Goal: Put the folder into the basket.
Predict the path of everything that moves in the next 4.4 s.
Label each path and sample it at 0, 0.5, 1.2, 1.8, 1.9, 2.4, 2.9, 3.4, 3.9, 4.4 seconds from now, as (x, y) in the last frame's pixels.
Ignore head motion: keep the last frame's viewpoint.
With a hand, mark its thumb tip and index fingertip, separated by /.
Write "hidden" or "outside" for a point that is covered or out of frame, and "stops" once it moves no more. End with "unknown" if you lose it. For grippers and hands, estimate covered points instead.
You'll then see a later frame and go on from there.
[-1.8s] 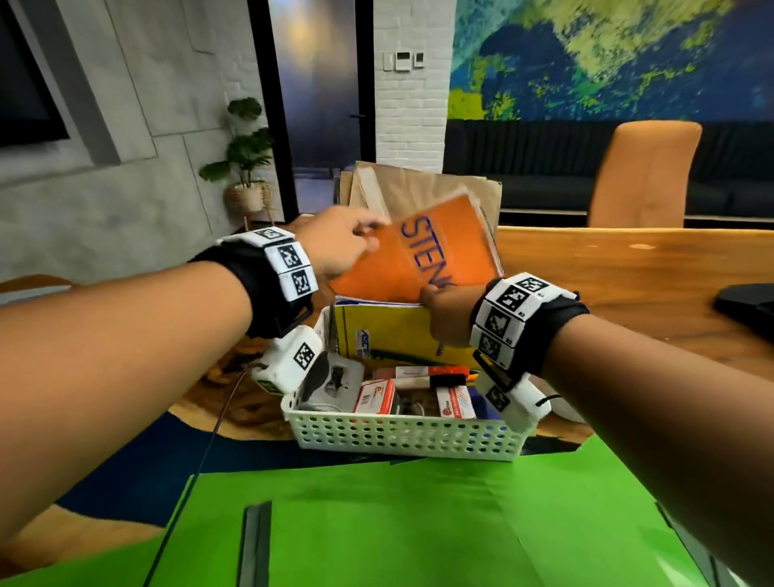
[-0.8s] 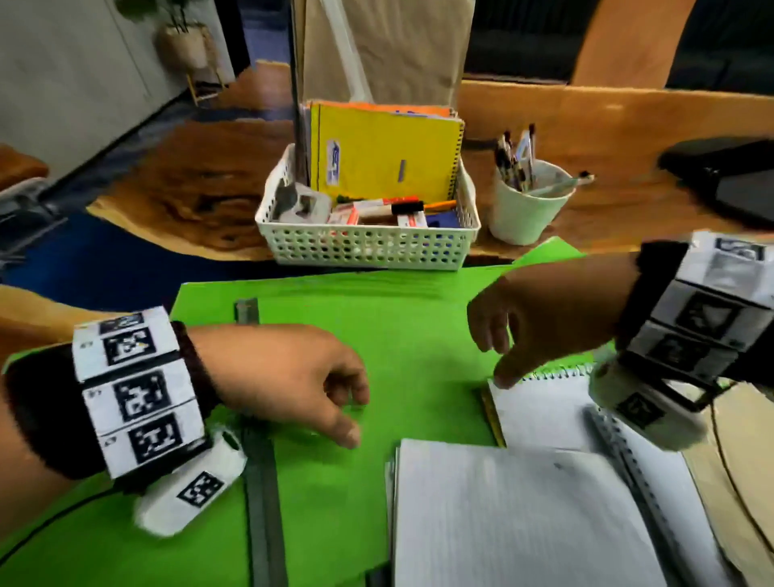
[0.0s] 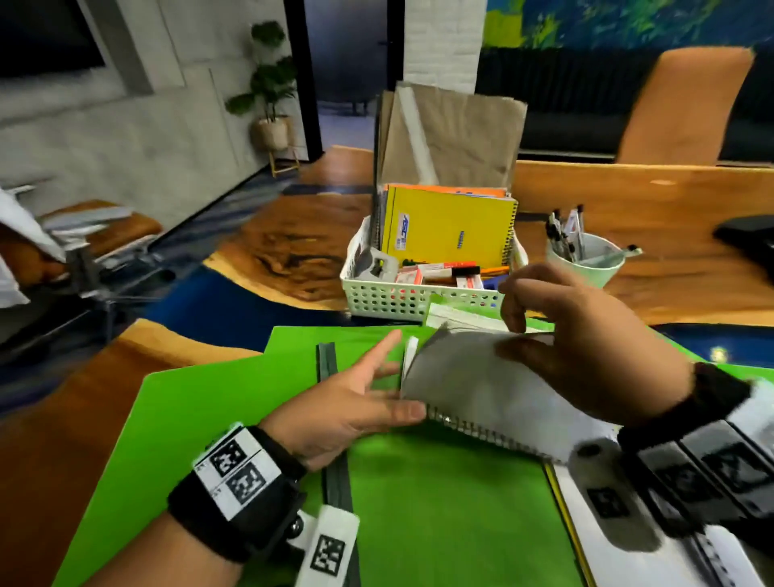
green spiral notebook: (496, 387) (455, 385) (459, 432) (374, 202) (349, 187) (370, 94) (446, 141) (443, 174) (449, 182) (455, 189)
left hand: (429, 419)/(406, 331) (393, 356)/(410, 346) (410, 364)/(462, 342) (357, 249)/(359, 232) (333, 225)/(336, 201) (323, 127)/(340, 92) (397, 128)/(417, 105) (406, 165)/(420, 162) (467, 195)/(445, 206) (461, 282)/(438, 312)
right hand: (497, 357)/(522, 338) (513, 429)/(522, 424) (479, 394)/(465, 340) (426, 241)/(415, 211) (444, 242)/(430, 214) (475, 224)/(481, 196) (465, 233)/(470, 211) (474, 222)/(477, 210) (481, 216)/(479, 207) (578, 368)/(561, 341)

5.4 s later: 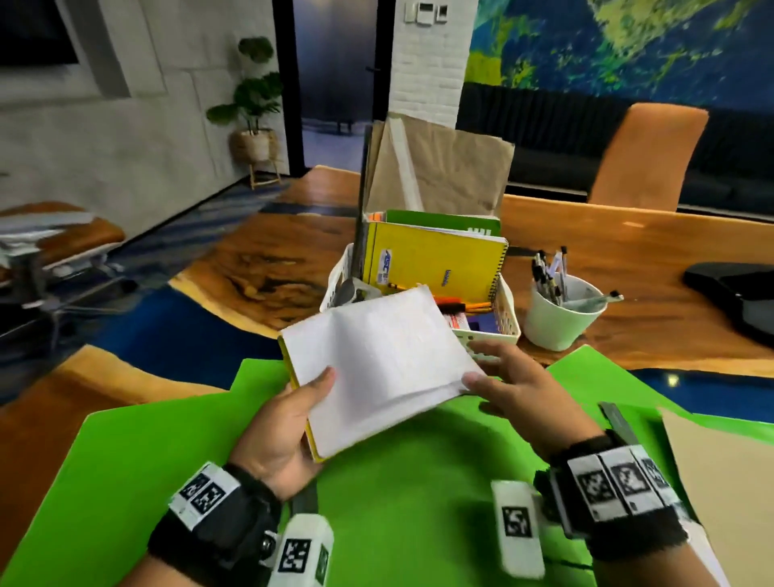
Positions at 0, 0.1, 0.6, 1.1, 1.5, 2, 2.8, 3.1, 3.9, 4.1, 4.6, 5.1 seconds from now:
yellow spiral notebook: (377, 367) (377, 365) (379, 380) (379, 374) (387, 369) (389, 372) (435, 362) (441, 365) (391, 318) (329, 263) (384, 127) (452, 228)
left hand: (335, 370)/(354, 357) (325, 361)/(355, 356) (291, 342)/(351, 349) (294, 340)/(357, 343) (294, 339)/(355, 337) (304, 345)/(358, 340) (363, 393)/(380, 359) (360, 397)/(376, 361) (355, 361)/(357, 336) (294, 293)/(306, 277) (333, 135)/(350, 113) (414, 218)/(442, 215)
right hand: (459, 379)/(464, 343) (457, 397)/(457, 348) (456, 445)/(441, 381) (469, 366)/(452, 368) (462, 387)/(461, 350) (463, 377)/(467, 366) (584, 304)/(545, 286) (557, 317)/(564, 276) (444, 323)/(442, 309) (438, 247)/(435, 245) (437, 277)/(448, 238) (442, 276)/(450, 247)

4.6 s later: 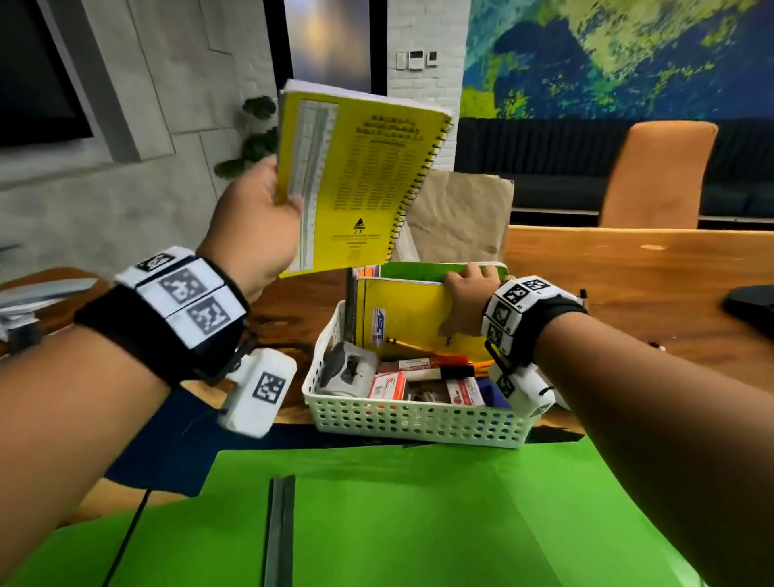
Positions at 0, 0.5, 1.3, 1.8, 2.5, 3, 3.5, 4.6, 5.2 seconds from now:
yellow spiral notebook: (357, 182) (450, 281) (431, 272) stops
blue spiral notebook: hidden hidden outside outside outside (432, 584) (484, 503) (437, 456) (390, 397)
left hand: (301, 194)/(319, 170) (407, 272)/(440, 265) (426, 385)/(446, 384) (369, 493)/(392, 480) (408, 565)/(413, 451) (404, 538)/(418, 465) (392, 517)/(395, 479) (349, 499)/(361, 462) (361, 471)/(362, 428)
right hand: (439, 335)/(449, 288) (445, 335)/(452, 299) (531, 303)/(539, 285) outside unknown

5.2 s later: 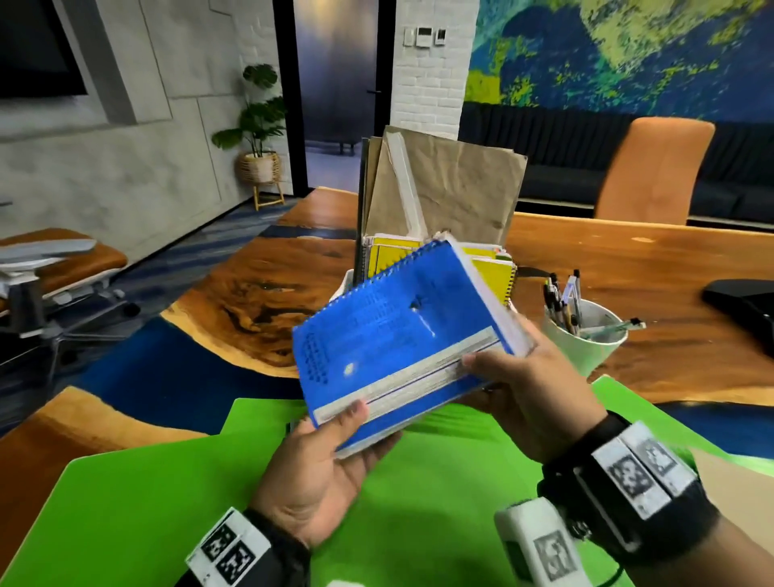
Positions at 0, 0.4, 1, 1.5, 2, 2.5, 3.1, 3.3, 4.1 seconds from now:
blue spiral notebook: (405, 345) (383, 259) (382, 147) (460, 224) (450, 238) (440, 254) (440, 254) (440, 254) hidden
brown envelope: (740, 490) (740, 490) (740, 490) (740, 490) (740, 490) (740, 490) (740, 490) outside (432, 508)
left hand: (376, 407)/(375, 375) (355, 331)/(353, 296) (327, 162)/(338, 139) (425, 196)/(443, 189) (446, 265)/(467, 268) (396, 270)/(411, 269) (378, 468)/(399, 465) (381, 470)/(399, 470) (374, 423)/(372, 403)
right hand: (458, 363)/(462, 318) (447, 307)/(439, 272) (452, 284)/(458, 252) (457, 301)/(453, 281) (449, 299)/(446, 259) (457, 282)/(453, 269) (655, 503)/(654, 439) outside/(748, 520) outside/(413, 585)

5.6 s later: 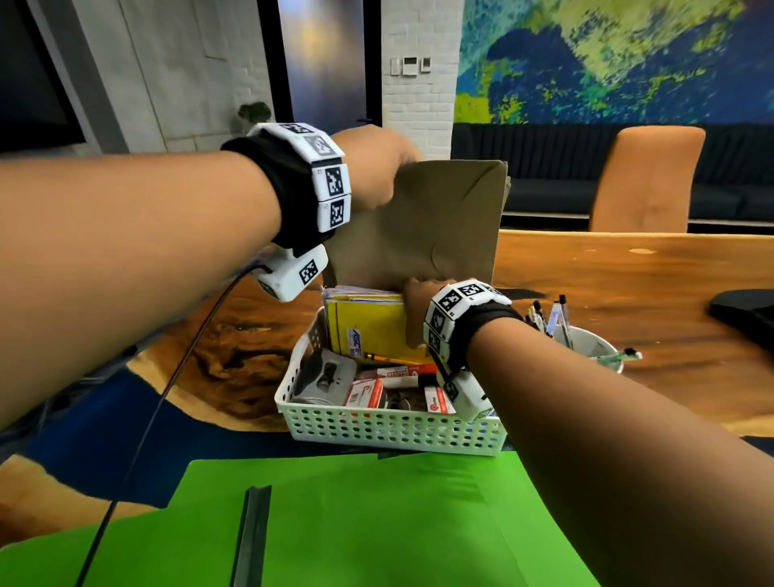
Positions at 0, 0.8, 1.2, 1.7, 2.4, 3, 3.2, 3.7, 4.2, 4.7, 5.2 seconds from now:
brown envelope: (417, 230) (423, 231) (394, 254) stops
green folder labelled H.R: (260, 536) (260, 536) (260, 536) (260, 536) outside outside outside outside outside (186, 114) (393, 170)
left hand: (384, 179)/(418, 186) (397, 178)/(425, 164) (277, 384)/(289, 363) outside outside outside outside outside (0, 314)/outside (180, 196)/(177, 195) (313, 299)/(338, 283)
right hand: (412, 354)/(408, 303) (418, 340)/(415, 300) (412, 296)/(422, 249) outside outside outside outside outside (402, 250)/(419, 194) (416, 215)/(419, 184) (424, 214)/(419, 190)

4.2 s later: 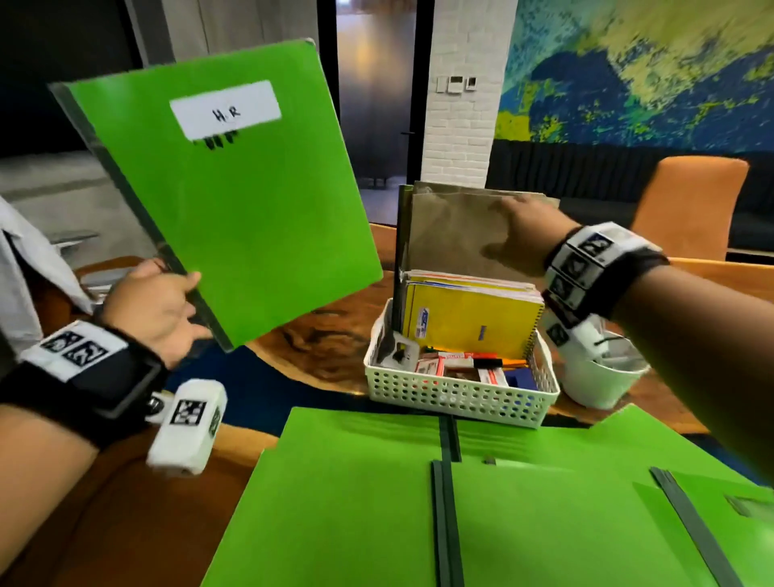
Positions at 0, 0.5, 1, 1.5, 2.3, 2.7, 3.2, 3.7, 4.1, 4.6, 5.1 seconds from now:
green folder labelled H.R: (230, 194) (334, 147) (475, 194) (477, 213) (477, 213) (477, 213) (477, 213) (477, 213) (477, 213) (477, 213) hidden
plain green folder: (445, 526) (445, 526) (445, 526) (445, 526) (445, 526) outside (428, 447) (448, 412) (388, 384) (307, 74) (475, 199)
left hand: (203, 278)/(206, 263) (302, 202)/(303, 202) (387, 291)/(409, 279) (356, 332)/(351, 329) (253, 500)/(261, 475) (227, 534)/(250, 498) unknown
right hand: (478, 255)/(492, 212) (483, 228)/(486, 203) (492, 228)/(488, 209) (494, 210)/(488, 176) (637, 580)/(647, 540) (668, 584)/(691, 549) outside/(753, 528) (592, 517)/(579, 461) (552, 432)/(533, 402) (501, 271)/(496, 218) (508, 250)/(506, 246)

